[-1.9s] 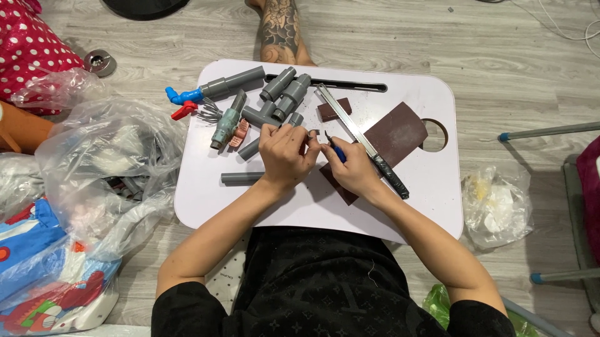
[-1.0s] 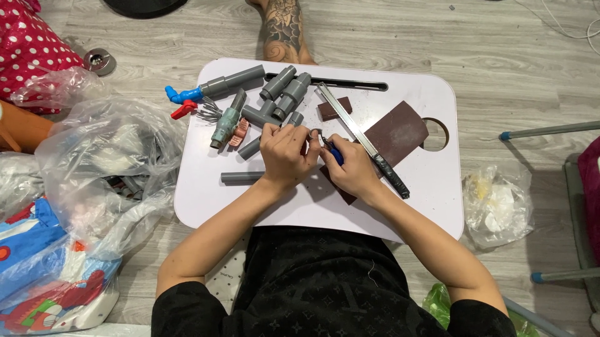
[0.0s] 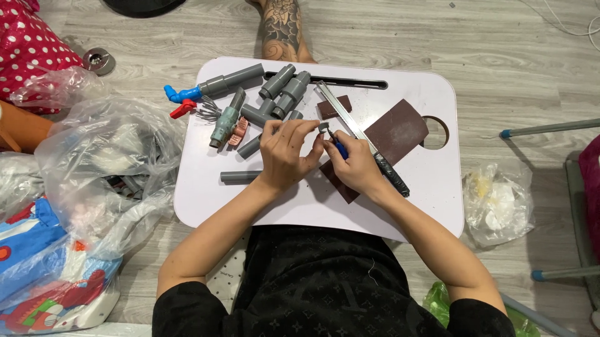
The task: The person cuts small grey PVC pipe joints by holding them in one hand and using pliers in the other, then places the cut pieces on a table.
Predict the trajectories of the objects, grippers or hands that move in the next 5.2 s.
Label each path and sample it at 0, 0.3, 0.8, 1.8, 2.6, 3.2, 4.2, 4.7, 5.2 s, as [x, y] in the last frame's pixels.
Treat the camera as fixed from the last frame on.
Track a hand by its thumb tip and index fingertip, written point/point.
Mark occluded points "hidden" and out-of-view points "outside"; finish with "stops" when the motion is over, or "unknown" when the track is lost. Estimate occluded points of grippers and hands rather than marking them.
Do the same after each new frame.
left hand: [320, 130]/[320, 122] [323, 131]/[325, 122] [322, 128]/[324, 126] [322, 130]/[325, 129] [323, 129]/[327, 128] [324, 130]/[328, 127] [324, 135]/[326, 132] stops
right hand: [326, 142]/[329, 152] [325, 142]/[330, 155] [330, 147]/[325, 147] [336, 139]/[337, 140] [333, 139]/[336, 138] [334, 143]/[336, 141] [334, 139]/[336, 137] [333, 140]/[336, 142] [332, 138]/[336, 136]

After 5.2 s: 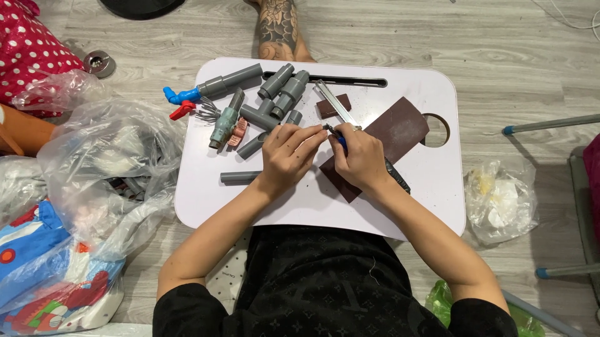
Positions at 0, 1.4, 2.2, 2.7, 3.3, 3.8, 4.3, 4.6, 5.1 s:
blue-handled cutting pliers: [340, 139] [340, 137] [340, 136] [341, 137] [340, 137] [341, 137] [337, 139] [326, 139] [339, 136]
right hand: [331, 136]/[336, 134] [335, 133]/[339, 135] [336, 134]/[343, 137] [334, 133]/[341, 133] [334, 133]/[340, 138] [331, 134]/[339, 131] [329, 137]/[335, 132] [325, 145]/[333, 135] [338, 139]/[348, 126]

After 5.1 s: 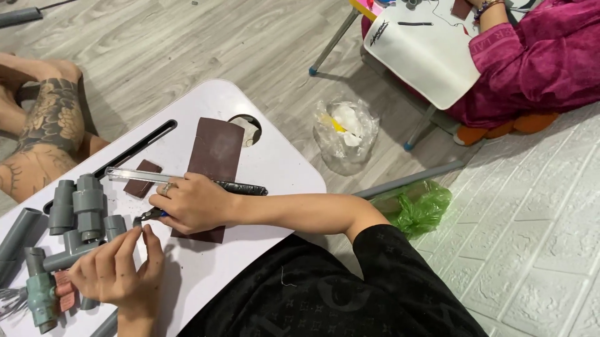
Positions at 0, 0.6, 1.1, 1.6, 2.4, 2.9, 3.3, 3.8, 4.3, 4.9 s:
blue-handled cutting pliers: [159, 213] [158, 210] [166, 202] [165, 203] [162, 206] [164, 205] [163, 203] [164, 203] [170, 200] [161, 207]
small grey PVC pipe piece: [138, 222] [136, 218] [138, 215] [139, 215] [141, 216] [143, 216] [141, 213] [134, 214] [129, 214] [119, 225]
left hand: [141, 226]/[138, 229] [138, 225]/[137, 222] [146, 217]/[136, 220] [144, 218]/[137, 220] [147, 219]/[139, 220] [149, 221]/[145, 225] [148, 216]/[147, 217] [142, 215]/[143, 215] [139, 216]/[133, 218] [123, 227]/[116, 225]
right hand: [162, 215]/[159, 199] [163, 213]/[161, 197] [170, 203]/[171, 191] [169, 205]/[171, 194] [163, 209]/[173, 197] [166, 208]/[173, 198] [163, 207]/[173, 197] [161, 206]/[170, 196] [166, 210]/[169, 198] [154, 214]/[158, 205]

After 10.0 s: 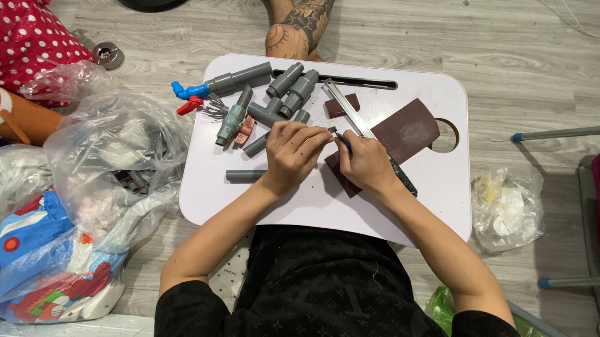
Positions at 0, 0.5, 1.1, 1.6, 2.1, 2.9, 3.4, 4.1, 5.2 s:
blue-handled cutting pliers: [345, 141] [347, 141] [347, 141] [346, 140] [345, 143] [350, 142] [351, 144] [357, 148] [352, 151]
left hand: [332, 134]/[332, 132] [333, 140]/[335, 137] [332, 139]/[337, 137] [334, 138]/[335, 136] [334, 137]/[334, 135] [326, 127]/[321, 139] [321, 128]/[319, 134] [333, 134]/[332, 134] [330, 134]/[327, 136]
right hand: [340, 142]/[344, 148] [341, 138]/[344, 143] [340, 141]/[345, 140] [341, 143]/[344, 143] [340, 142]/[343, 151] [336, 138]/[345, 167] [331, 143]/[340, 158] [335, 147]/[338, 139] [337, 142]/[342, 143]

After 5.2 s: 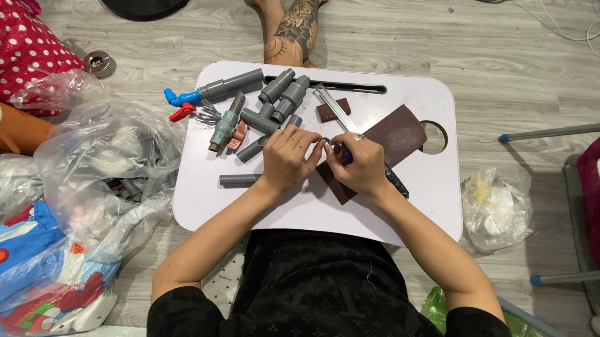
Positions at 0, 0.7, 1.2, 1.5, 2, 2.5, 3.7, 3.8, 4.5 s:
blue-handled cutting pliers: [344, 154] [343, 154] [344, 157] [344, 156] [343, 156] [343, 147] [332, 148] stops
small grey PVC pipe piece: [325, 140] [327, 142] [324, 141] [324, 141] [325, 141] [311, 135] [318, 135] [318, 135] [313, 136]
left hand: [322, 137]/[319, 139] [324, 139]/[323, 138] [321, 137]/[323, 135] [320, 137]/[327, 130] [328, 143]/[328, 135] [310, 132]/[314, 128] [313, 134]/[317, 129] [314, 133]/[318, 128] [311, 136]/[308, 145]
right hand: [328, 145]/[333, 146] [330, 142]/[332, 142] [327, 146]/[330, 142] [325, 146]/[332, 141] [324, 148]/[332, 142] [334, 141]/[331, 134] [320, 147]/[324, 132] stops

